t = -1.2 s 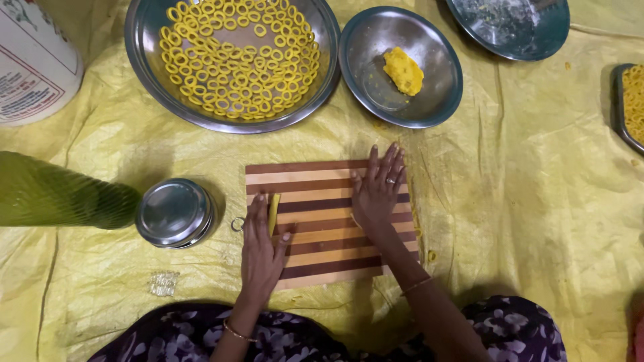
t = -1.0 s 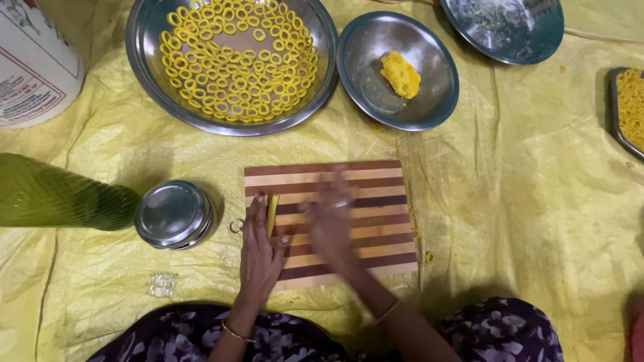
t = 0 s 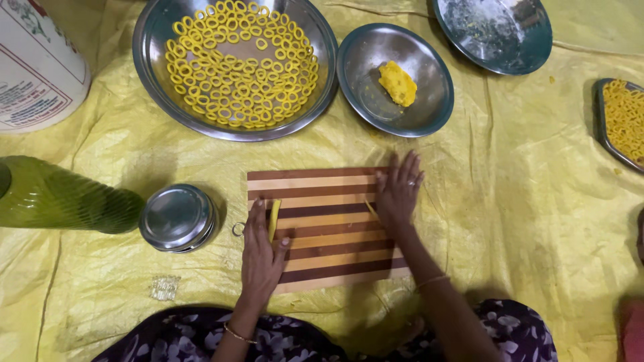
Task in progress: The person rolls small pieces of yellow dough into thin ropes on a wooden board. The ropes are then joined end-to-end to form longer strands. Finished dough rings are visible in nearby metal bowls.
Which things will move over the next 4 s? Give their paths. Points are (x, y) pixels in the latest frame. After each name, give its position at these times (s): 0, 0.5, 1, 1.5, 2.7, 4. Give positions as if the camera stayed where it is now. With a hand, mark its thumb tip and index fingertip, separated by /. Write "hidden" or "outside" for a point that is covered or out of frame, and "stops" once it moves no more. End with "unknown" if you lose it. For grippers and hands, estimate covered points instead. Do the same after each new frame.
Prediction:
thin yellow dough rope: (372, 210) (369, 211) hidden hidden hidden (353, 240)
left hand: (290, 236)/(262, 200) (290, 236)/(265, 202) (292, 235)/(265, 201) (291, 236)/(266, 201) (292, 234)/(269, 200) (278, 257)/(263, 227)
right hand: (379, 172)/(396, 151) (370, 167)/(388, 146) (309, 226)/(322, 197) (312, 220)/(330, 191) (339, 193)/(360, 171) (598, 263)/(586, 207)

